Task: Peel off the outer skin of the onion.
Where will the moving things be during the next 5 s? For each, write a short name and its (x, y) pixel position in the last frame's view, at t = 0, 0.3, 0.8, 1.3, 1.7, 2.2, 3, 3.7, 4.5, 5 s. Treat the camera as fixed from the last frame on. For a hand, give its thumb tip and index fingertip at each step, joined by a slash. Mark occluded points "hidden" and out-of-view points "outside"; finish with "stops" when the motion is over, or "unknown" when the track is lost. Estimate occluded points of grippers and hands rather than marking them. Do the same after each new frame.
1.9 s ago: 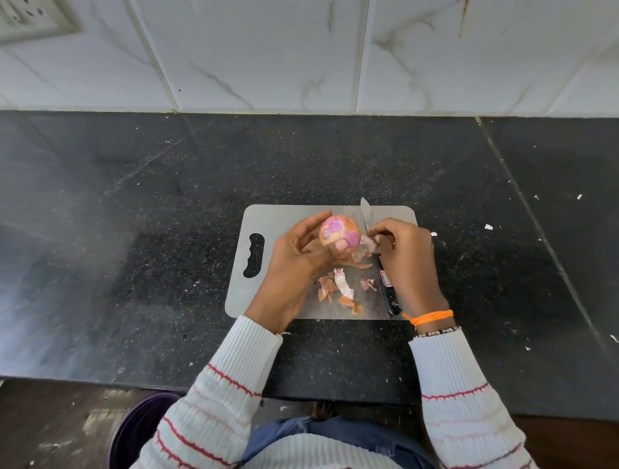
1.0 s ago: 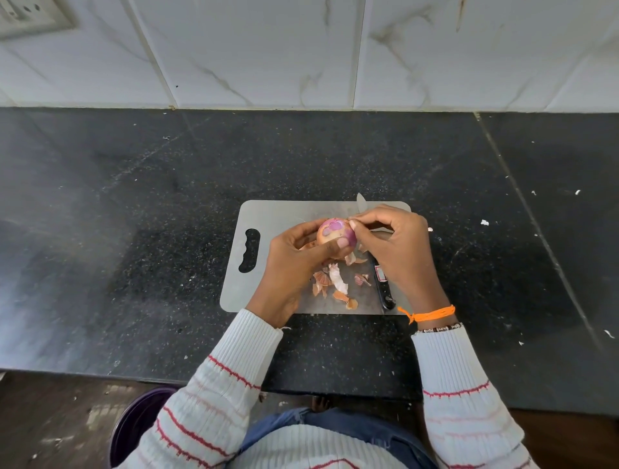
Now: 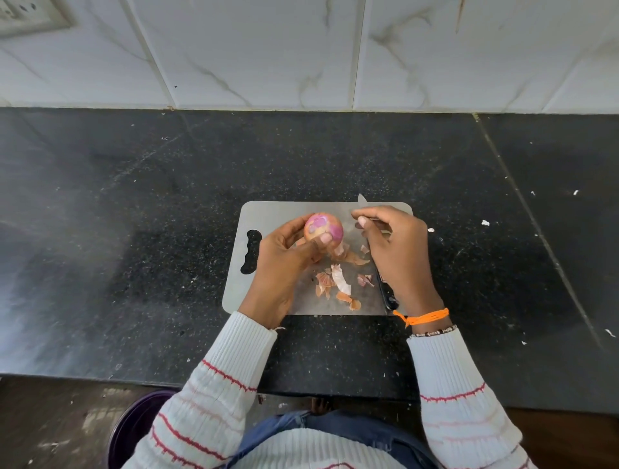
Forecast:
small red onion: (323, 231) (326, 233) (329, 239) (335, 240) (344, 243) (339, 236) (340, 243) (330, 241) (320, 242) (316, 247)
left hand: (329, 239)/(321, 218) (337, 243)/(327, 222) (343, 251)/(327, 222) (347, 252)/(330, 226) (355, 255)/(340, 227) (354, 247)/(336, 221) (354, 256)/(337, 230) (344, 252)/(324, 229) (332, 251)/(315, 230) (323, 262)/(316, 228)
right hand: (365, 217)/(355, 210) (339, 225)/(340, 216) (345, 232)/(343, 229) (357, 219)/(352, 221) (361, 225)/(362, 227) (364, 222)/(359, 221) (359, 233)/(356, 233) (347, 233)/(346, 231) (336, 227)/(336, 226) (343, 237)/(347, 238)

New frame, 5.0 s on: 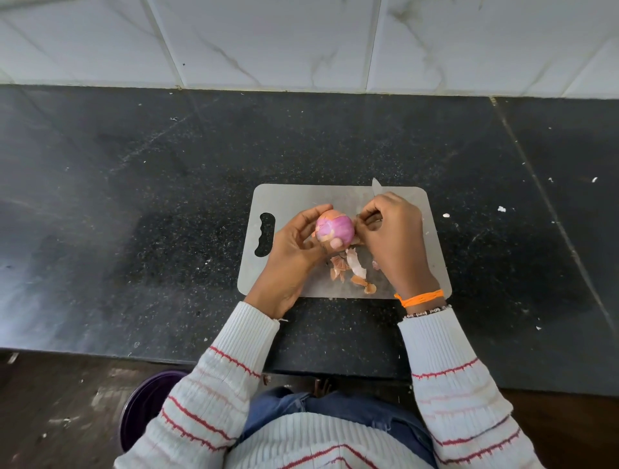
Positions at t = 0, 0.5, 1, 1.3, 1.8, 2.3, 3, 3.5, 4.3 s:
small red onion: (335, 229) (335, 233) (344, 238) (346, 240) (346, 236) (343, 236) (341, 223) (342, 222) (351, 217)
left hand: (343, 245)/(334, 211) (343, 248)/(339, 212) (352, 255)/(344, 214) (357, 256)/(348, 216) (356, 252)/(345, 214) (357, 242)/(342, 217) (353, 227)/(340, 208) (352, 223)/(347, 207) (371, 229)/(352, 203)
right hand: (360, 221)/(364, 221) (387, 209)/(387, 208) (356, 228)/(356, 220) (360, 231)/(358, 225) (372, 210)/(364, 213) (357, 216)/(355, 218) (354, 206)/(360, 196) (364, 204)/(364, 197) (370, 204)/(372, 208)

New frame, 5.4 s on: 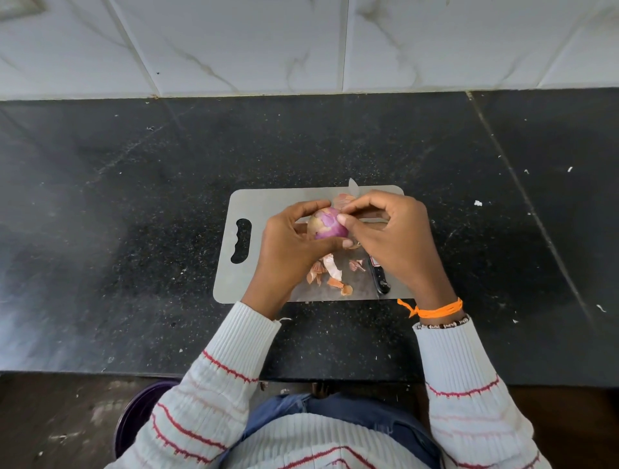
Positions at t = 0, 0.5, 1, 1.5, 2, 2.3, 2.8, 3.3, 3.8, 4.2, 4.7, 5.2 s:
small red onion: (328, 224) (329, 235) (321, 239) (307, 232) (308, 232) (313, 227) (326, 221) (340, 219) (350, 232) (349, 236) (336, 232) (328, 238)
left hand: (354, 240)/(332, 202) (351, 251)/(334, 214) (347, 252)/(317, 212) (323, 245)/(316, 216) (326, 236)/(320, 211) (328, 236)/(319, 206) (341, 225)/(330, 213) (357, 231)/(344, 205) (373, 247)/(358, 214) (369, 250)/(352, 218) (358, 241)/(337, 213) (339, 243)/(329, 223)
right hand: (342, 216)/(342, 210) (348, 222)/(345, 220) (333, 227)/(332, 223) (330, 214)/(330, 211) (317, 221)/(322, 214) (355, 209)/(356, 203) (343, 214)/(343, 207) (359, 220)/(348, 216) (366, 223)/(365, 215) (369, 223)/(365, 218) (351, 220)/(351, 215) (360, 215)/(360, 211)

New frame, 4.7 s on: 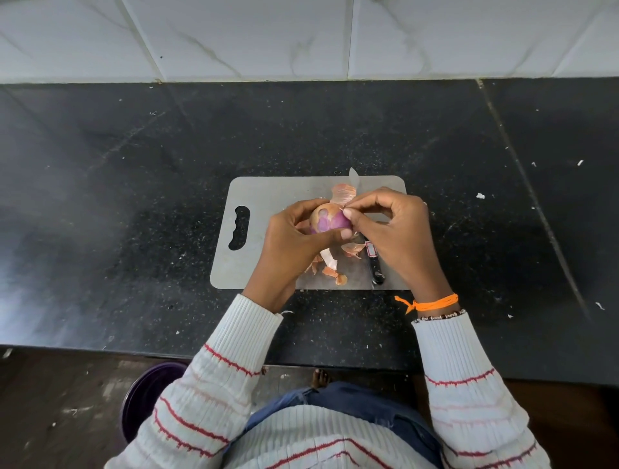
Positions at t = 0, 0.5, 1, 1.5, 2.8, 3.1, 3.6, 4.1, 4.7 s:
small red onion: (331, 221) (322, 227) (322, 218) (315, 213) (316, 209) (321, 215) (324, 214) (318, 210) (312, 211)
left hand: (351, 230)/(333, 202) (332, 232)/(324, 212) (333, 222)/(324, 203) (328, 217)/(317, 198) (320, 216)/(323, 190) (328, 230)/(323, 193) (334, 229)/(327, 192) (332, 222)/(322, 189) (314, 214)/(315, 193)
right hand: (346, 210)/(346, 205) (356, 205)/(356, 200) (334, 202)/(335, 199) (328, 197)/(330, 194) (353, 207)/(354, 210) (347, 200)/(337, 194) (343, 204)/(342, 200) (334, 202)/(334, 198) (351, 213)/(350, 211)

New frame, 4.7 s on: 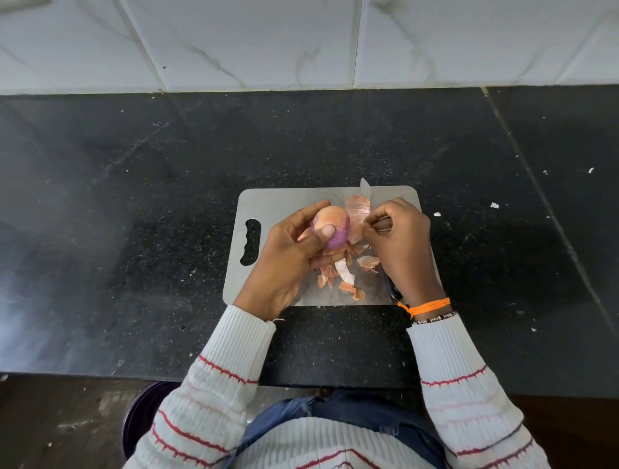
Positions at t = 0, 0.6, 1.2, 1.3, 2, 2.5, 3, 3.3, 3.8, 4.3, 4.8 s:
small red onion: (331, 226) (333, 226) (332, 229) (335, 229) (328, 218) (323, 224) (313, 224) (315, 225) (324, 222) (319, 221) (311, 224)
left hand: (333, 230)/(332, 207) (343, 242)/(336, 205) (344, 246)/(338, 208) (345, 247)/(341, 208) (309, 203)/(331, 207) (311, 212)/(327, 222) (302, 211)/(323, 223) (306, 210)/(319, 223) (319, 207)/(329, 223) (306, 205)/(320, 219) (298, 211)/(308, 225)
right hand: (367, 226)/(367, 224) (349, 213)/(346, 207) (352, 218)/(351, 213) (356, 217)/(354, 213) (347, 200)/(337, 186) (345, 216)/(343, 202) (327, 223)/(330, 213) (326, 234)/(332, 210) (346, 220)/(345, 206) (339, 212)/(333, 199) (337, 224)/(332, 219)

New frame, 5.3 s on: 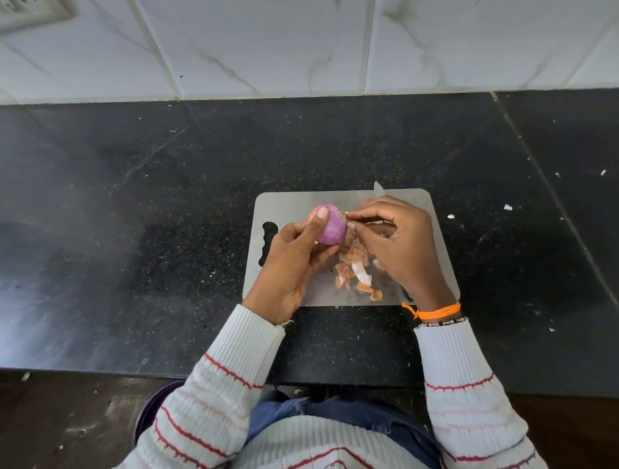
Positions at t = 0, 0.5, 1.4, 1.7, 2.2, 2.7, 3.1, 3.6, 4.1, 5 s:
small red onion: (328, 224) (335, 228) (350, 223) (355, 218) (349, 215) (351, 213) (343, 210) (349, 217) stops
left hand: (326, 210)/(326, 225) (340, 220)/(332, 225) (353, 250)/(342, 211) (353, 238)/(357, 225) (338, 218)/(350, 209) (352, 232)/(348, 196) (350, 230)/(341, 192) (359, 234)/(346, 198) (361, 232)/(345, 197) (363, 232)/(350, 201)
right hand: (350, 220)/(348, 211) (362, 216)/(361, 213) (356, 231)/(350, 199) (363, 224)/(356, 193) (378, 208)/(369, 201) (381, 201)/(374, 205) (362, 207)/(363, 199) (367, 209)/(366, 210) (368, 209)/(366, 202) (372, 215)/(369, 209)

